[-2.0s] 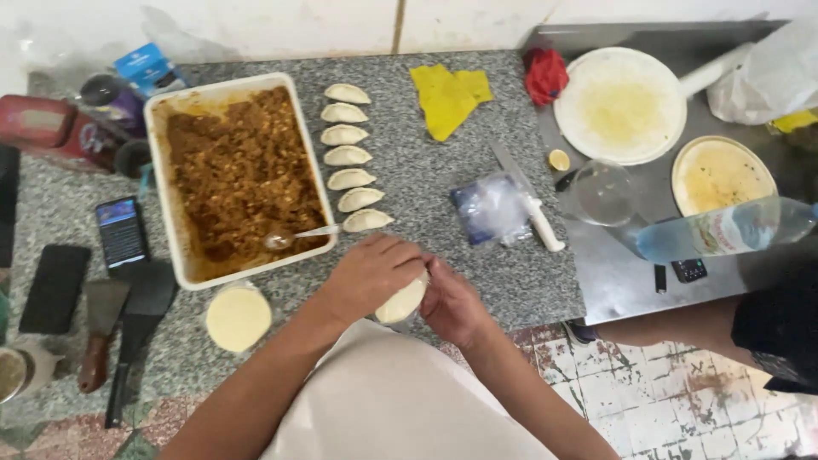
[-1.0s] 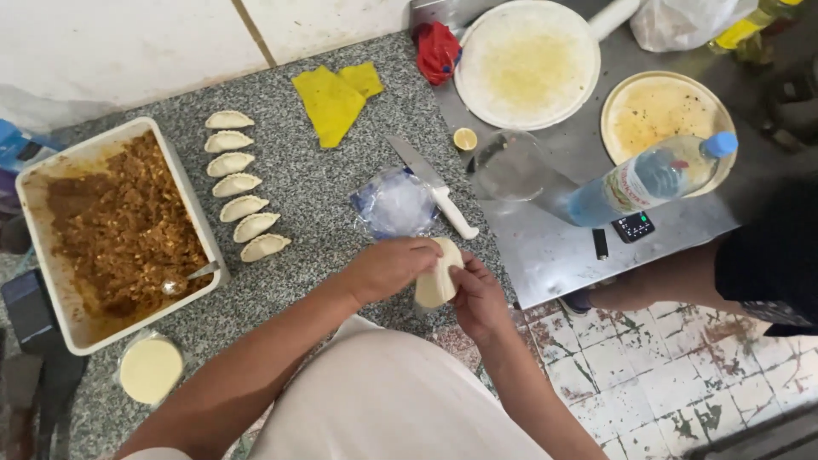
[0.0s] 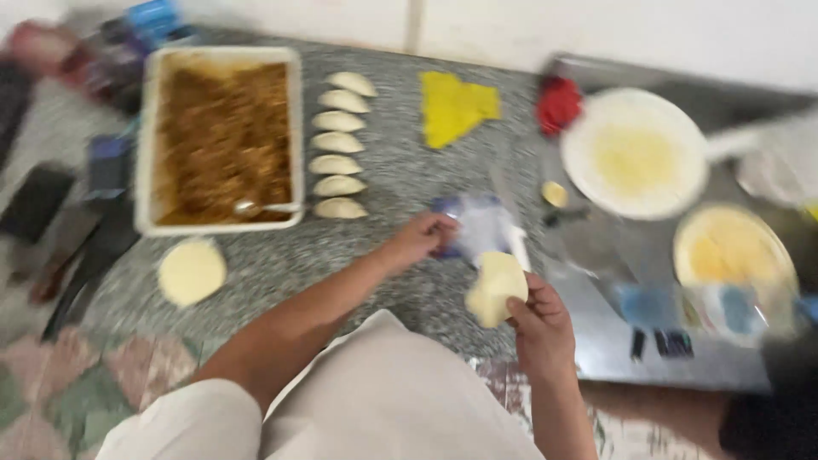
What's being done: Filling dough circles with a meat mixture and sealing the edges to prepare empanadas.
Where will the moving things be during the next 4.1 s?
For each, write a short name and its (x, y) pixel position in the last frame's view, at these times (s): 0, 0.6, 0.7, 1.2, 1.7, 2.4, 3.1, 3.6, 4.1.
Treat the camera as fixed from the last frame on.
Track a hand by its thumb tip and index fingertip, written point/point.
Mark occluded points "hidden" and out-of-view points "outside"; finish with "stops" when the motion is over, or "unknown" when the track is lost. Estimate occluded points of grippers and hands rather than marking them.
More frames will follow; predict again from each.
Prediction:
round dough disc (empanada wrapper): (497, 287) (222, 290) (189, 296) (125, 249) (166, 242) (119, 242) (163, 177) (132, 190) (110, 227)
metal spoon: (265, 207) (271, 208) (278, 207) (278, 193) (265, 194) (244, 196) (216, 189) (234, 174) (264, 217)
left hand: (437, 239)/(457, 229) (190, 268)/(232, 243) (151, 276)/(196, 251) (82, 236)/(131, 222) (125, 239)/(164, 230) (76, 232)/(124, 219) (116, 167)/(160, 149) (82, 184)/(130, 163) (62, 217)/(113, 197)
right hand: (513, 300)/(516, 278) (261, 211)/(257, 191) (267, 203)/(265, 195) (271, 192)/(269, 192) (271, 210)/(273, 209) (211, 201)/(209, 195) (174, 210)/(171, 203) (202, 187)/(197, 180) (228, 209)/(229, 216)

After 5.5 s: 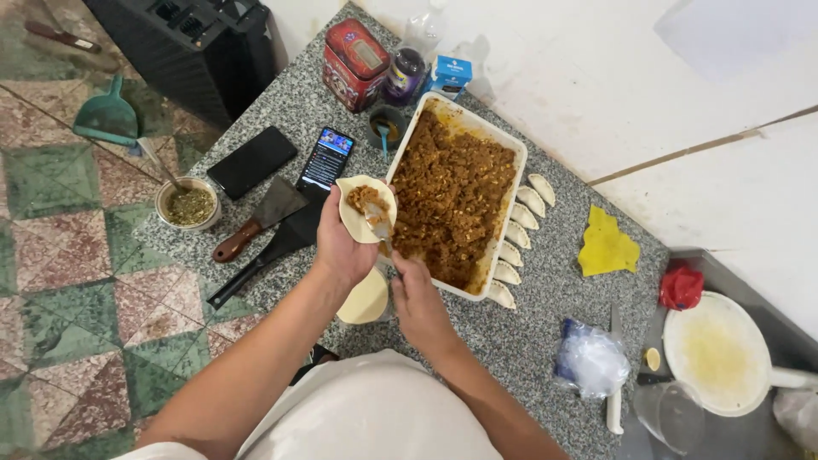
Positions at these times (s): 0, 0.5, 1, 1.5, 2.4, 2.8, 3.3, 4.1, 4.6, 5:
round dough disc (empanada wrapper): (366, 208) (370, 211) (355, 225) (325, 264) (371, 245) (335, 247) (330, 246) (366, 239) (376, 223) (377, 222)
metal spoon: (383, 234) (392, 225) (430, 222) (455, 271) (407, 246) (430, 248) (419, 250) (382, 240) (399, 229) (404, 221)
left hand: (334, 187)/(371, 179) (335, 190)/(375, 180) (320, 200)/(363, 193) (292, 237)/(335, 234) (340, 219)/(384, 217) (304, 220)/(347, 217) (300, 223)/(340, 217) (335, 216)/(377, 213) (342, 196)/(379, 187) (343, 195)/(385, 189)
right hand: (397, 279)/(393, 254) (407, 266)/(400, 244) (456, 253)/(445, 238) (473, 283)/(461, 276) (428, 273)/(415, 255) (454, 265)/(441, 254) (439, 256)/(428, 252) (397, 274)/(387, 252) (416, 261)/(405, 239) (429, 257)/(417, 234)

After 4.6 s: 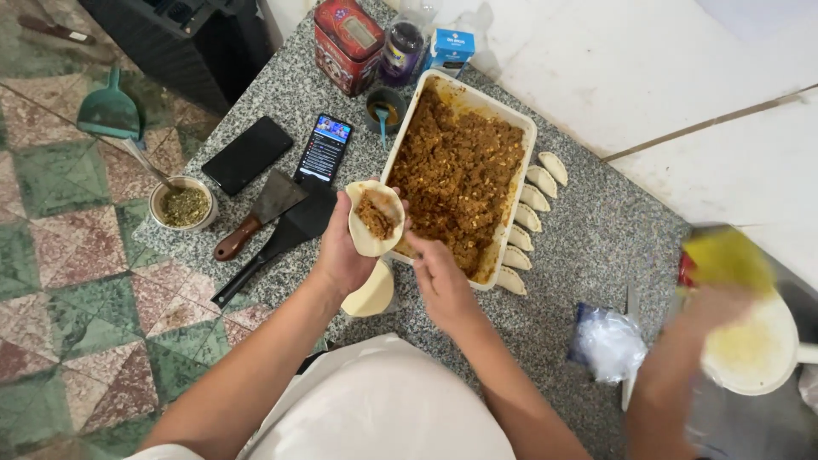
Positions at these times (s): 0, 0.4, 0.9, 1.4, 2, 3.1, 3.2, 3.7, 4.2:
round dough disc (empanada wrapper): (376, 217) (377, 216) (370, 213) (366, 216) (318, 245) (465, 286) (484, 295) (548, 329) (581, 355)
metal spoon: (399, 224) (404, 215) (389, 232) (400, 228) (449, 232) hidden hidden hidden hidden
left hand: (339, 191)/(378, 178) (339, 190)/(384, 180) (327, 186)/(376, 173) (325, 191)/(372, 179) (270, 222)/(323, 207) (475, 253)/(461, 244) (477, 274)/(476, 268) (553, 319)/(551, 300) (591, 376)/(588, 339)
right hand: (418, 256)/(406, 233) (431, 252)/(418, 227) (415, 272)/(402, 245) (423, 267)/(413, 239) (445, 264)/(450, 243) (492, 288)/(485, 297) (511, 295)/(506, 309) (547, 334)/(554, 327) (570, 351)/(569, 345)

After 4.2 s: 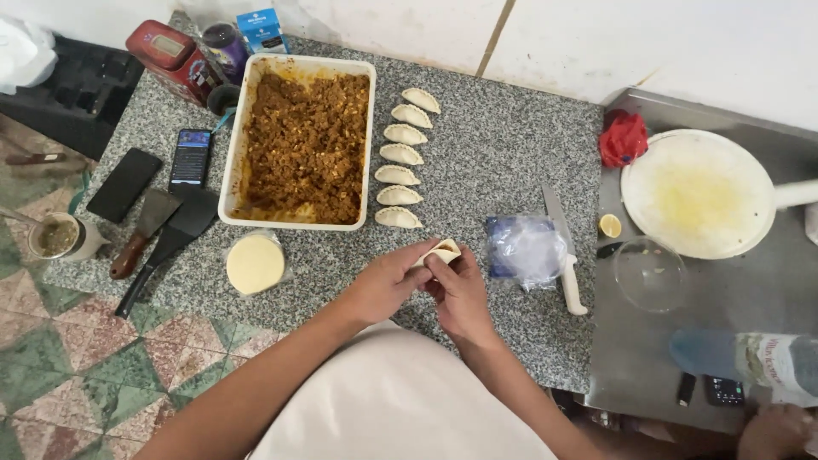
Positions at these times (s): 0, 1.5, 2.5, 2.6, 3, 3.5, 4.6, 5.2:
round dough disc (empanada wrapper): (437, 253) (432, 291) (438, 299) (434, 300) (435, 298) (435, 297) (423, 299) (420, 295)
left hand: (433, 265)/(436, 234) (430, 287)/(426, 274) (425, 271)/(429, 268) (427, 274)/(428, 272) (424, 274)/(427, 270) (425, 273)/(426, 247) (429, 284)/(430, 284) (420, 267)/(428, 272)
right hand: (430, 254)/(439, 251) (442, 284)/(437, 286) (432, 284)/(431, 268) (436, 281)/(431, 287) (438, 278)/(430, 283) (437, 275)/(435, 280) (443, 271)/(435, 265) (431, 280)/(437, 272)

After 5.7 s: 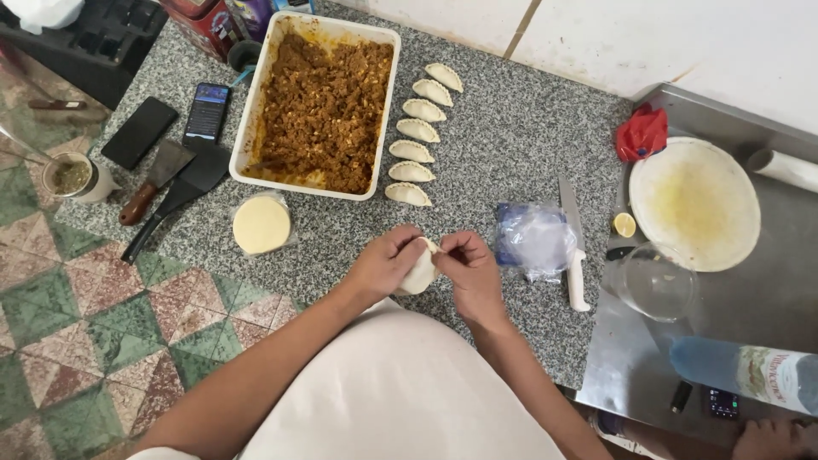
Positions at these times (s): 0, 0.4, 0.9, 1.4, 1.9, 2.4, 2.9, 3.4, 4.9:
round dough disc (empanada wrapper): (419, 267) (414, 261) (412, 258) (414, 253) (409, 242) (377, 221) (336, 192) (315, 167) (315, 190)
left hand: (422, 238)/(429, 241) (414, 230)/(421, 238) (410, 230)/(417, 235) (424, 267)/(408, 232) (418, 264)/(402, 221) (384, 239)/(370, 205) (343, 208)/(330, 176) (318, 191)/(307, 154) (309, 194)/(307, 182)
right hand: (431, 254)/(442, 248) (425, 254)/(436, 246) (425, 246)/(438, 240) (424, 252)/(435, 240) (420, 247)/(433, 238) (392, 233)/(399, 230) (354, 214)/(361, 212) (331, 196)/(339, 192) (319, 210)/(331, 185)

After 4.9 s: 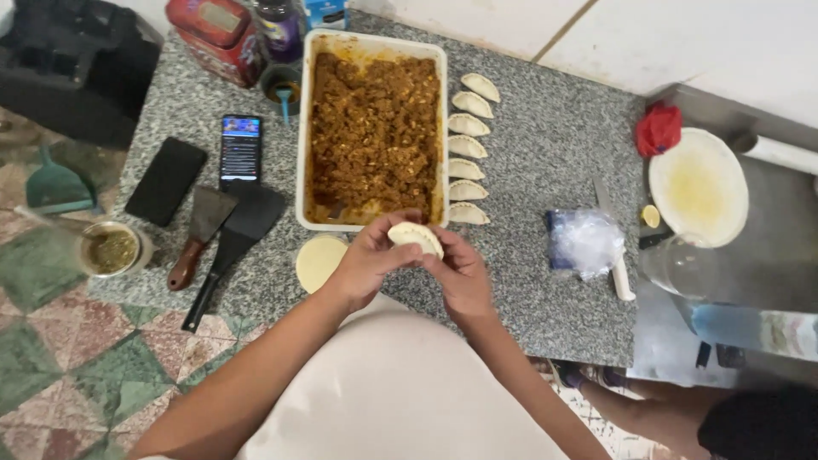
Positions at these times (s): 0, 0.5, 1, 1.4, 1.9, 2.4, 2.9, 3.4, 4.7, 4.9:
round dough disc (empanada wrapper): (417, 239) (481, 252) (469, 240) stops
round dough disc (empanada wrapper): (321, 262) (321, 262) (321, 262) (321, 262) (324, 263) (325, 263) (222, 265) (407, 290) (703, 357) (687, 367)
left hand: (419, 247)/(409, 232) (316, 287)/(318, 273) (339, 295)/(340, 287) (355, 282)/(354, 278) (336, 276)/(336, 271) (325, 272)/(324, 261) (254, 285)/(254, 277) (413, 259)/(410, 259) (568, 259)/(584, 251) (569, 267)/(577, 256)
right hand: (423, 258)/(430, 230) (485, 258)/(491, 249) (480, 268)/(485, 249) (422, 292)/(420, 272) (404, 288)/(398, 270) (364, 302)/(345, 284) (372, 295)/(351, 282) (433, 242)/(425, 290) (727, 375)/(723, 359) (694, 375)/(706, 368)

